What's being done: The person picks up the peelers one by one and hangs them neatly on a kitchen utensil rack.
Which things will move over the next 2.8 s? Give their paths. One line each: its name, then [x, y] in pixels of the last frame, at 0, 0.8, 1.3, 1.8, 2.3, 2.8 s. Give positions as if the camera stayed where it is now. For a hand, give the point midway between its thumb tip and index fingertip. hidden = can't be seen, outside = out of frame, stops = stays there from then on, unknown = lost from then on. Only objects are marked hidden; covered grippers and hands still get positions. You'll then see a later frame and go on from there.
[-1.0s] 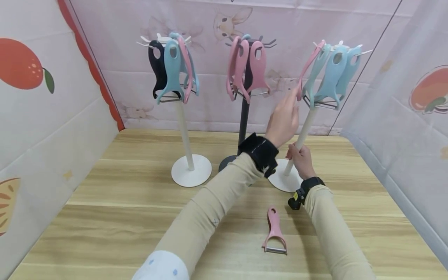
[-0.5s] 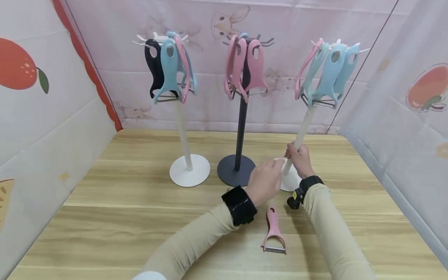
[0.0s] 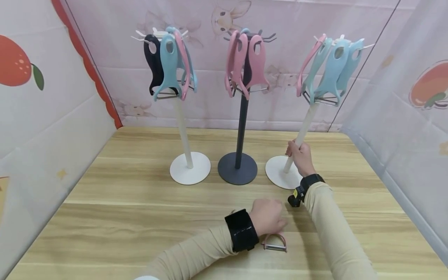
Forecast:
pink peeler: [274, 236] [272, 234] [284, 163] [294, 81] [297, 56] [314, 48]
left hand: [276, 219] [269, 218] [280, 161] [289, 81] [293, 60] [306, 47]

